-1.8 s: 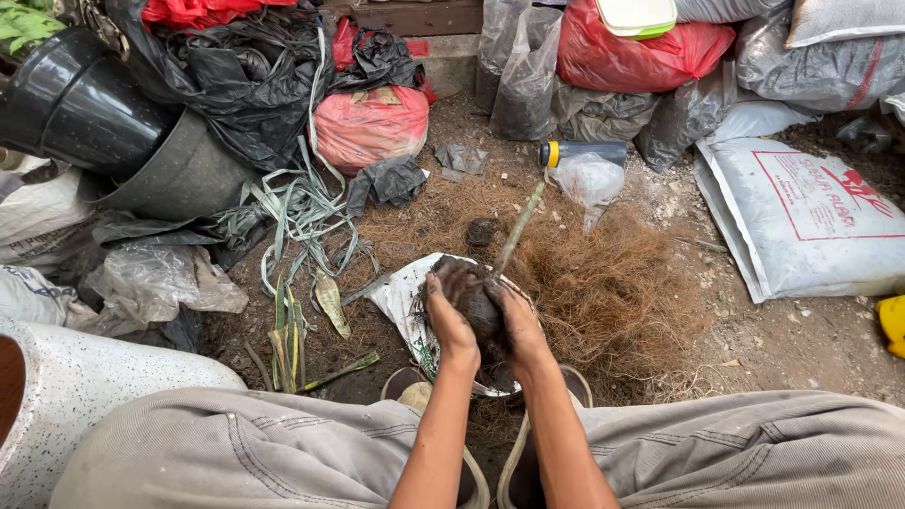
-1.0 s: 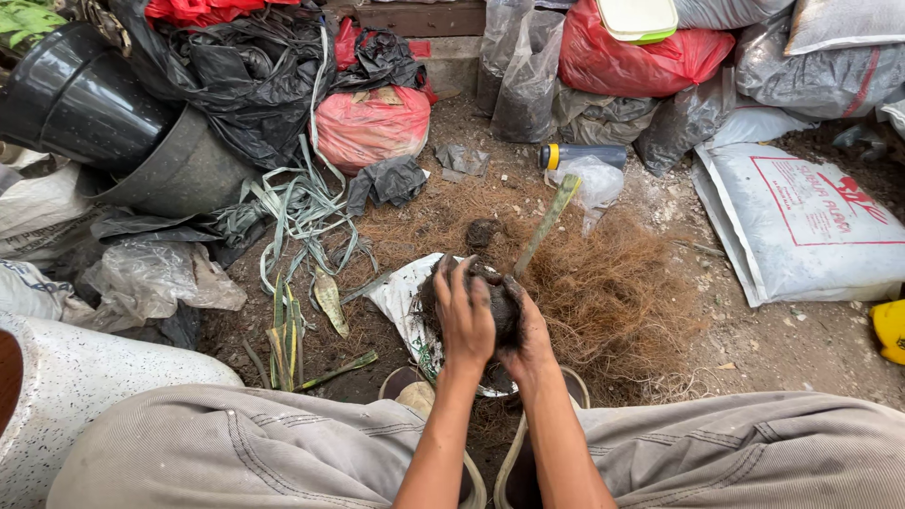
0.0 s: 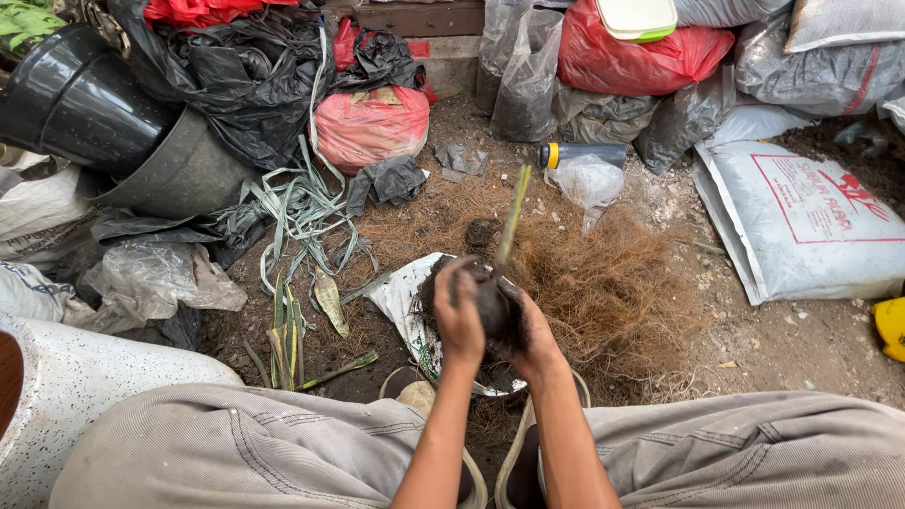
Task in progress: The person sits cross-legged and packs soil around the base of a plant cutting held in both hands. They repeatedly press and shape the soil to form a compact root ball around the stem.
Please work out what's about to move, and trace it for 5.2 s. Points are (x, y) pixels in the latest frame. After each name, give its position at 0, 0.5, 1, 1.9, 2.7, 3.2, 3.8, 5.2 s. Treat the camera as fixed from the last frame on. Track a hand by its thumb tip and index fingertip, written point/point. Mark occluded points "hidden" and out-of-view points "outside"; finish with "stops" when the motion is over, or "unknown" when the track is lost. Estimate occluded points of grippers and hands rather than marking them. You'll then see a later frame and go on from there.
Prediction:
left hand: (465, 275)/(472, 262) (503, 300)/(491, 270) (481, 298)/(485, 269) (417, 275)/(453, 262) (430, 272)/(468, 268) (414, 270)/(452, 254) (427, 273)/(461, 259) (449, 272)/(485, 269)
right hand: (514, 289)/(494, 287) (502, 291)/(489, 288) (512, 287)/(499, 282) (499, 288)/(482, 285) (500, 285)/(486, 279) (496, 287)/(481, 286) (502, 285)/(486, 280) (509, 282)/(494, 281)

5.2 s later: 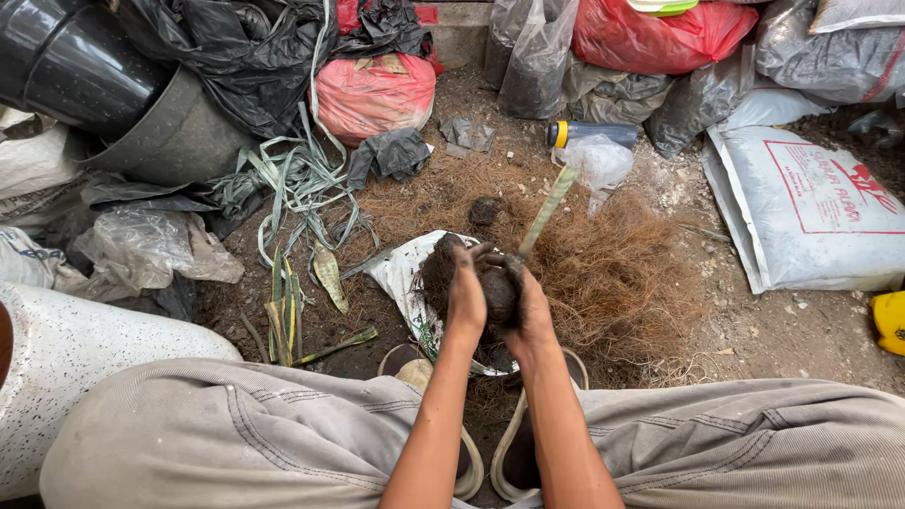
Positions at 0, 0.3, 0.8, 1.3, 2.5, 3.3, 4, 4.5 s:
plant cutting with soil root ball: (499, 287) (509, 277) (519, 270) (526, 274) (521, 279) (497, 273) (493, 276) (512, 283)
left hand: (454, 251)/(490, 250) (502, 270)/(507, 253) (522, 269)/(512, 249) (535, 274)/(521, 248) (509, 252)/(513, 248) (472, 258)/(490, 246) (462, 257)/(476, 224) (526, 273)/(516, 252)
right hand: (515, 264)/(500, 262) (509, 261)/(495, 267) (548, 255)/(518, 254) (553, 261)/(520, 255) (547, 259)/(522, 257) (503, 269)/(487, 271) (519, 266)/(494, 264) (526, 265)/(507, 265)

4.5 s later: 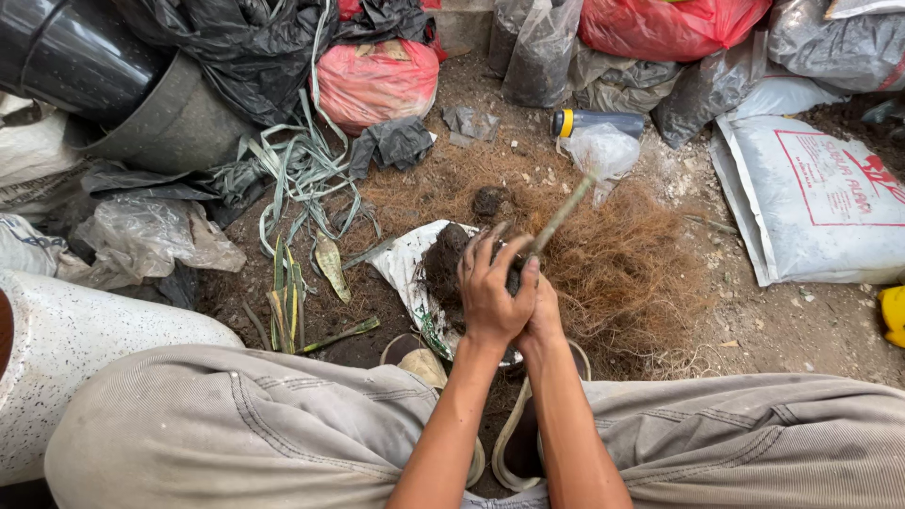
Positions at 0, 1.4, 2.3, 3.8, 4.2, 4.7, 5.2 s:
plant cutting with soil root ball: (516, 273) (418, 270) (451, 262) (478, 252) (476, 251) (490, 259) (487, 261)
left hand: (530, 263)/(521, 242) (380, 261)/(401, 248) (420, 250)/(437, 247) (473, 243)/(472, 238) (486, 249)/(474, 235) (478, 249)/(471, 236) (473, 240)/(483, 244)
right hand: (530, 255)/(511, 255) (464, 301)/(488, 270) (496, 252)/(493, 251) (499, 251)/(485, 247) (505, 252)/(495, 245) (522, 249)/(500, 247) (502, 255)/(496, 245)

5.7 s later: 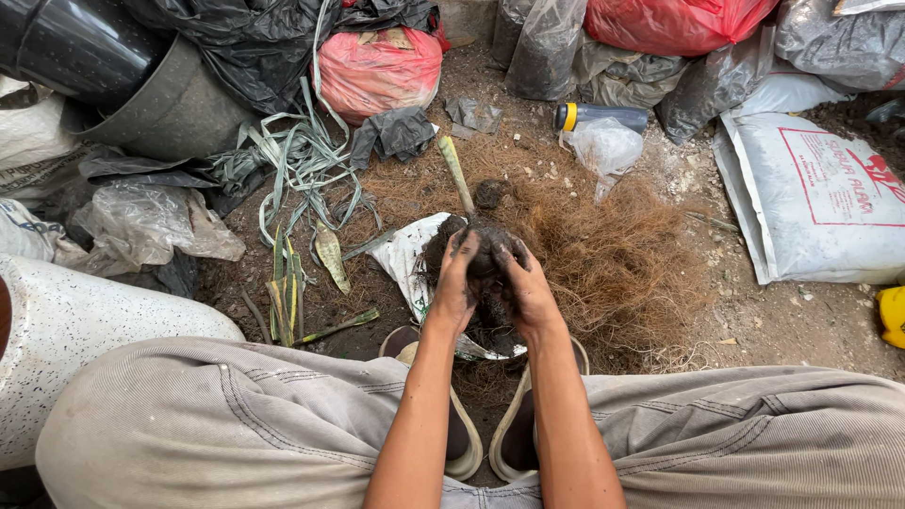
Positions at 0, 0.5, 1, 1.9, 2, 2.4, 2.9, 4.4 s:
plant cutting with soil root ball: (485, 253) (481, 250) (524, 261) (504, 255) (491, 259) (527, 259) (519, 262) (510, 267)
left hand: (471, 239)/(468, 232) (451, 235)/(476, 226) (507, 241)/(509, 228) (482, 234)/(486, 211) (457, 226)/(470, 211) (534, 261)/(529, 231) (506, 245)/(486, 210) (505, 249)/(492, 224)
right hand: (500, 250)/(492, 236) (508, 245)/(495, 234) (546, 241)/(512, 236) (511, 247)/(490, 250) (508, 238)/(486, 244) (531, 248)/(517, 234) (531, 244)/(516, 238) (529, 245)/(512, 244)

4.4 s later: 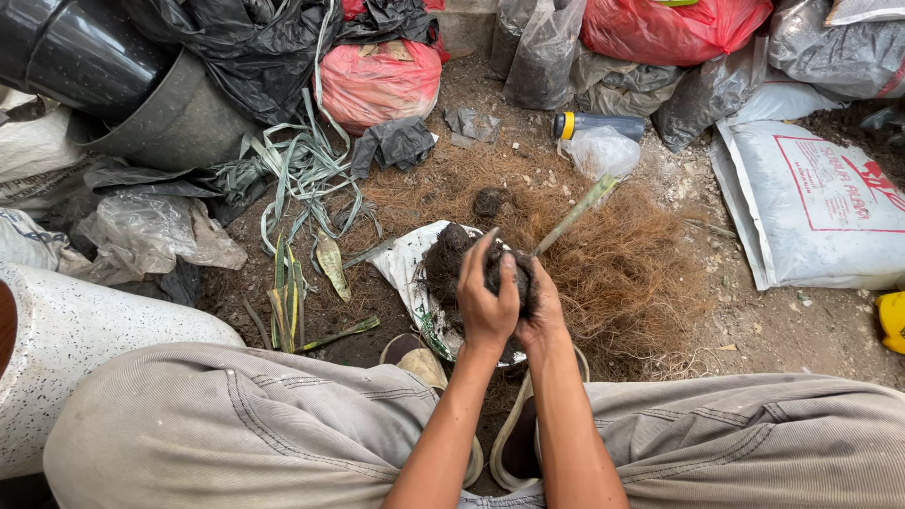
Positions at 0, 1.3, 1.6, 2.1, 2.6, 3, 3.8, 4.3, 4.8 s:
plant cutting with soil root ball: (511, 274) (497, 278) (494, 274) (493, 265) (499, 270) (490, 266) (508, 265) stops
left hand: (506, 257)/(493, 232) (449, 249)/(466, 242) (435, 243)/(439, 240) (439, 247)/(449, 241) (462, 253)/(467, 243) (450, 251)/(457, 250) (494, 251)/(497, 247) (495, 245)/(485, 244) (492, 251)/(493, 246)
right hand: (530, 253)/(512, 252) (520, 252)/(498, 249) (515, 249)/(491, 245) (532, 252)/(501, 243) (522, 253)/(507, 241) (517, 252)/(501, 234) (517, 254)/(503, 252) (522, 255)/(502, 247) (531, 260)/(508, 256)

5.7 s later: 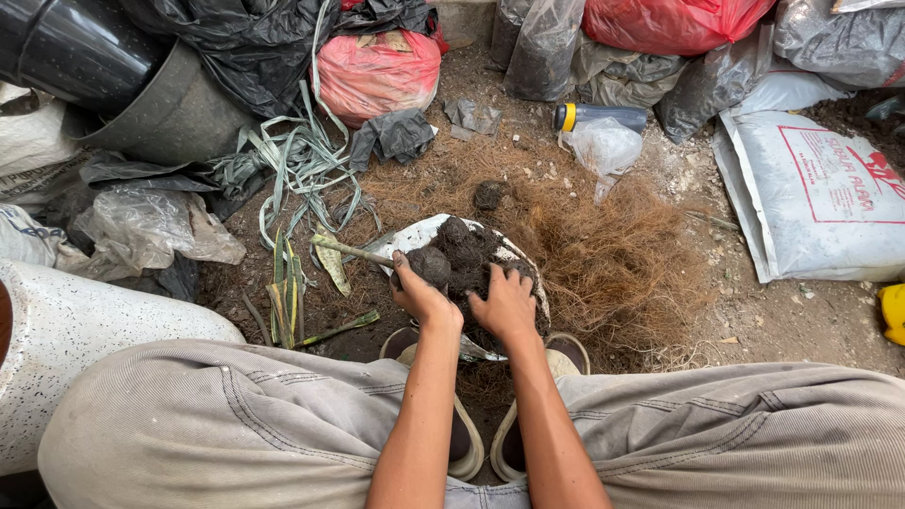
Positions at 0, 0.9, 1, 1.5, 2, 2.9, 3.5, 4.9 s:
plant cutting with soil root ball: (426, 266) (436, 266) (438, 267) (437, 269) (438, 268) (438, 269) (450, 261) (467, 253)
handful of dark soil: hidden (532, 261) (532, 256) (504, 271) (511, 270) (514, 245) (512, 247) hidden
left hand: (396, 255)/(401, 257) (407, 253)/(409, 253) (413, 253)/(411, 254) (409, 255)/(411, 255) (411, 255)/(410, 257) (413, 255)/(412, 258) (420, 247)/(415, 247) (465, 236)/(452, 229)
right hand: (472, 300)/(495, 269) (523, 253)/(521, 255) (523, 254)/(523, 251) (485, 277)/(523, 252) (473, 284)/(496, 264) (506, 242)/(506, 235) (501, 244)/(502, 234) (493, 250)/(476, 251)

